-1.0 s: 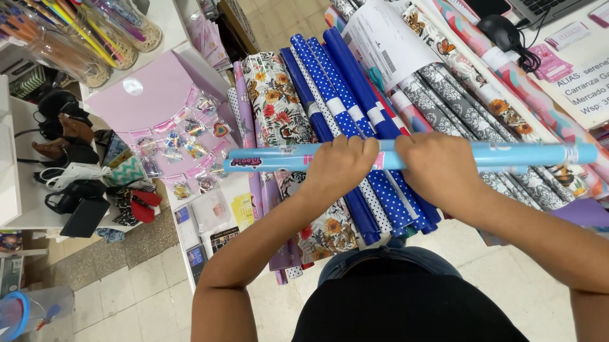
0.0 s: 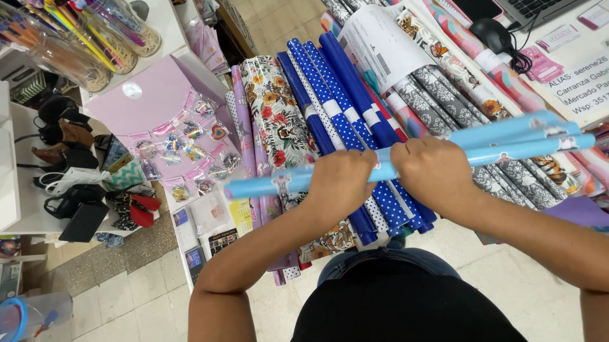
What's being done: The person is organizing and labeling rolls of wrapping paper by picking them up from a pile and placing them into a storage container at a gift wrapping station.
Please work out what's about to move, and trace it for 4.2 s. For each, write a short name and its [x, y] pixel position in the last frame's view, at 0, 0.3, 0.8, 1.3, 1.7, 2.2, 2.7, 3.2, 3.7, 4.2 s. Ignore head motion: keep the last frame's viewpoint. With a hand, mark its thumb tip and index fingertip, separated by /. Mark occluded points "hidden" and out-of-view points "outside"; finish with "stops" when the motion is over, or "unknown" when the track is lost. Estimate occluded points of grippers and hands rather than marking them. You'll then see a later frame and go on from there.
light blue printed wrapping paper roll: [407, 161] [412, 164] [404, 177] [397, 173] [411, 171] [398, 174] [398, 180] [414, 177] [410, 178] [411, 186]
left hand: [370, 181]/[367, 168] [372, 187]/[366, 174] [384, 193]/[367, 177] [383, 190]/[370, 172] [377, 181]/[371, 179] [376, 175]/[371, 175] [371, 175]/[369, 178] [387, 198]/[380, 179] [383, 196]/[373, 185] [399, 151]/[378, 182]
right hand: [412, 153]/[410, 163] [406, 154]/[403, 161] [411, 174]/[407, 169] [418, 168]/[413, 161] [424, 165]/[419, 165] [415, 178]/[414, 175] [416, 186]/[409, 176] [422, 168]/[416, 165] [424, 170]/[425, 170] [421, 210]/[452, 201]

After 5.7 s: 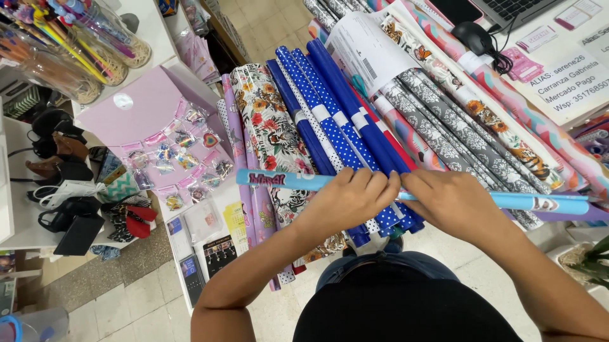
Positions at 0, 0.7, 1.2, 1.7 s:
light blue printed wrapping paper roll: [407, 191] [360, 155] [320, 132] [298, 117]
left hand: [390, 188]/[391, 177] [382, 171]/[387, 160] [346, 167]/[363, 146] [322, 201]/[327, 171]
right hand: [404, 199]/[407, 188] [410, 192]/[403, 165] [373, 208]/[366, 170] [334, 202]/[329, 168]

